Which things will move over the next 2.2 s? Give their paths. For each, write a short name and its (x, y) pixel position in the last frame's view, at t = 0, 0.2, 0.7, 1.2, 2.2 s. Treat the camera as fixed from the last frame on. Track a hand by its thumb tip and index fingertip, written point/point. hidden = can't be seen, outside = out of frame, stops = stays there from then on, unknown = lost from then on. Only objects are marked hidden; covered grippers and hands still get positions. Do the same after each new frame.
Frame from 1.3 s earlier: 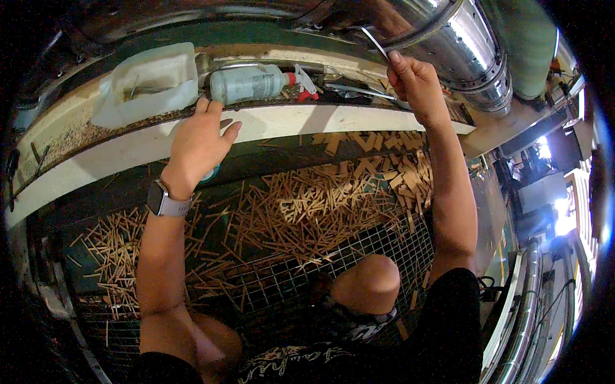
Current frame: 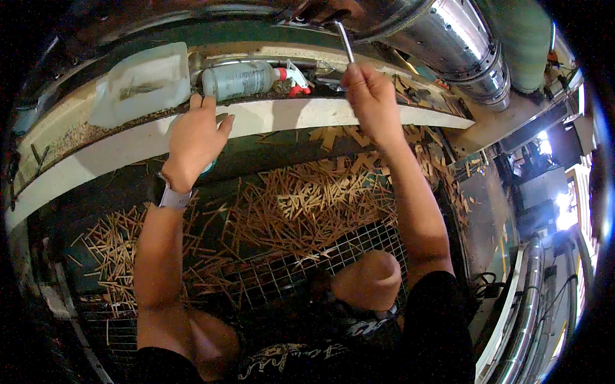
silver L-shaped hex key: (348, 50) (331, 55) (317, 63) (310, 56) (382, 24)
left hand: (227, 115)/(209, 109) (228, 113)/(211, 108) (177, 127)/(163, 122) (167, 124)/(151, 126) (162, 126)/(150, 122)
right hand: (350, 66)/(344, 83) (334, 69)/(323, 88) (319, 45)/(298, 68) (334, 51)/(300, 63) (370, 20)/(363, 18)

